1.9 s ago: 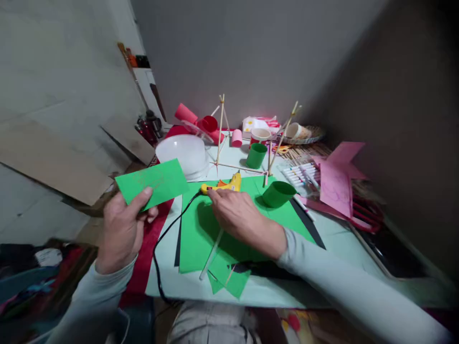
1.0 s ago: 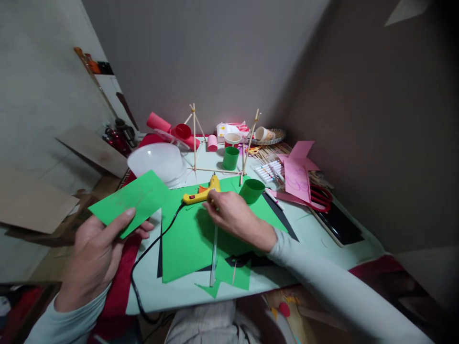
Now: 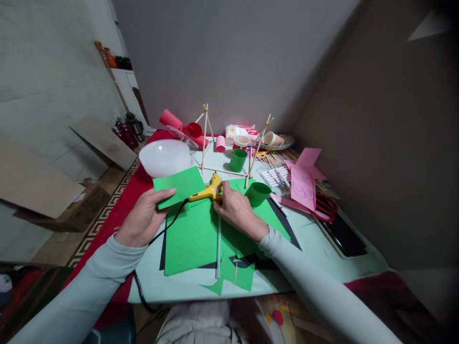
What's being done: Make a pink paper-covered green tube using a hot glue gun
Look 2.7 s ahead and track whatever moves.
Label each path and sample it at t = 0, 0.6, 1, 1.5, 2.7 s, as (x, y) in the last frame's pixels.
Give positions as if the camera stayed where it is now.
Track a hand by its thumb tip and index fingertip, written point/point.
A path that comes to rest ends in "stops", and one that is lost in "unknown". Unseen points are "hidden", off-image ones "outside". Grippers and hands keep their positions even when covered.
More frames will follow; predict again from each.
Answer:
small green paper card: (179, 186) (192, 197) (184, 194) (178, 189) (224, 179)
yellow hot glue gun: (212, 190) (213, 187) (210, 197) (235, 192) (205, 196)
left hand: (180, 190)/(178, 186) (193, 198)/(192, 195) (183, 194)/(180, 193) (187, 197)/(174, 167) (214, 210)/(211, 197)
right hand: (213, 202)/(217, 192) (211, 192)/(210, 192) (212, 196)/(226, 196) (254, 206)/(259, 193) (259, 200)/(256, 203)

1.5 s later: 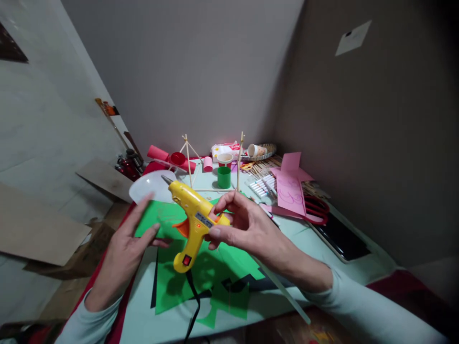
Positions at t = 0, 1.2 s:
small green paper card: (161, 219) (195, 204)
yellow hot glue gun: (195, 218) (180, 224)
left hand: (168, 226)/(157, 198) (187, 236)/(186, 223)
right hand: (205, 231)/(222, 213) (223, 220)/(221, 223)

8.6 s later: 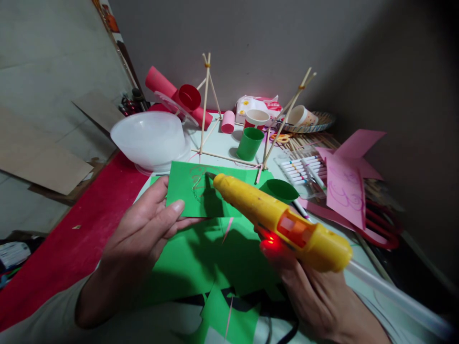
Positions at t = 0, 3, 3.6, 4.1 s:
small green paper card: (208, 189) (204, 182) (83, 125) (168, 161)
yellow hot glue gun: (280, 222) (274, 225) (191, 223) (189, 221)
left hand: (197, 194)/(191, 176) (189, 189)/(195, 172) (91, 147)/(82, 127) (155, 166)/(167, 139)
right hand: (272, 247)/(253, 242) (272, 248)/(246, 239) (182, 217)/(166, 244) (209, 263)/(203, 237)

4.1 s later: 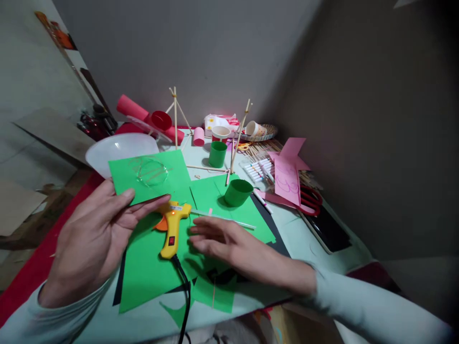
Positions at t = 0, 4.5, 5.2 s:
small green paper card: (151, 176) hidden (180, 200)
green paper tube: (237, 193) hidden (192, 239)
right hand: (191, 246)/(185, 230) (228, 187)/(219, 181) (211, 237)/(200, 201)

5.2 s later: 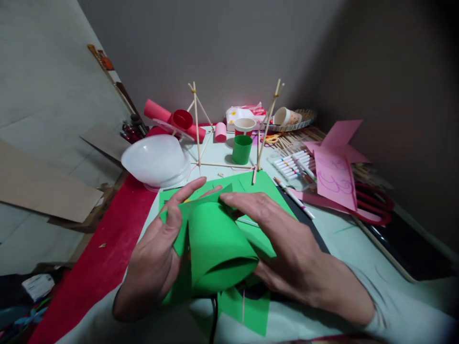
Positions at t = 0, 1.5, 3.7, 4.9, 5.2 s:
small green paper card: (202, 204) (167, 261) (176, 197) (155, 207) (134, 204)
yellow hot glue gun: (178, 207) (178, 207) (178, 207) (178, 207) (196, 216)
green paper tube: (217, 246) (200, 256) (163, 224) (114, 189) (54, 204)
right hand: (239, 250)/(224, 207) (171, 256)/(169, 258) (184, 260)/(198, 180) (215, 196)/(214, 193) (192, 253)/(189, 243)

